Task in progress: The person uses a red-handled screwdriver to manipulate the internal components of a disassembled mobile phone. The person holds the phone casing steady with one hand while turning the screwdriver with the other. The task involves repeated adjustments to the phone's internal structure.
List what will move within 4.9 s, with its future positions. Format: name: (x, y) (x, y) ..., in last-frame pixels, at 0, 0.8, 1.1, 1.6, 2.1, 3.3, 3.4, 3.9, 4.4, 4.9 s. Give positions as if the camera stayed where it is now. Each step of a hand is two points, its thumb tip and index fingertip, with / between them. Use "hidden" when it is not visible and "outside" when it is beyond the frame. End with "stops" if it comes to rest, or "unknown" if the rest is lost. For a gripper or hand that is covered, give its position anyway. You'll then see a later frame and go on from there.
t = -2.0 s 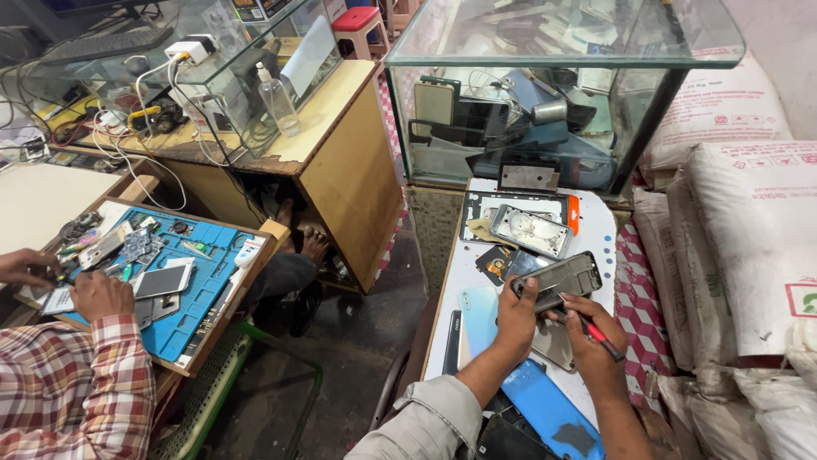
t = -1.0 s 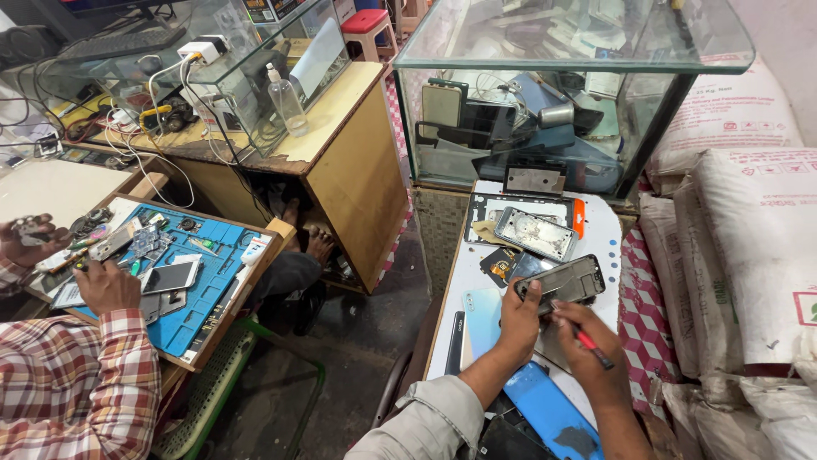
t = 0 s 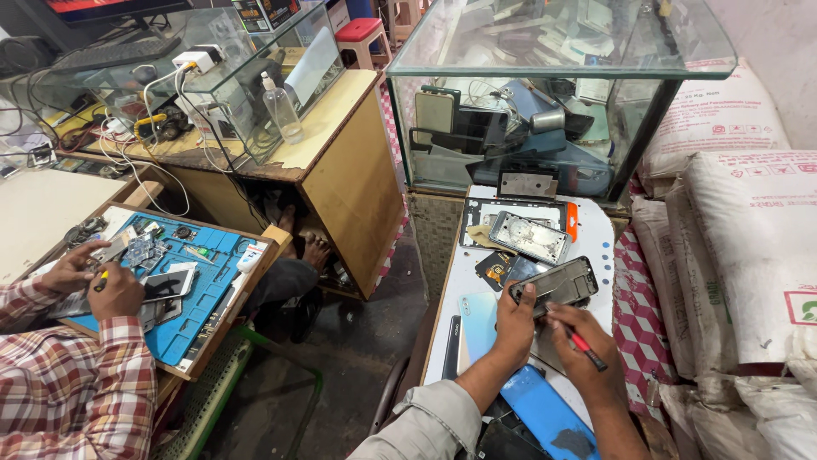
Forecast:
left hand: (530, 283)/(534, 287) (533, 286)/(538, 292) (531, 286)/(535, 291) (531, 283)/(536, 288) (531, 287)/(536, 294) (539, 286)/(542, 293) (536, 286)/(544, 289) (534, 289)/(540, 294) (537, 294)/(537, 285) (538, 298)/(536, 282)

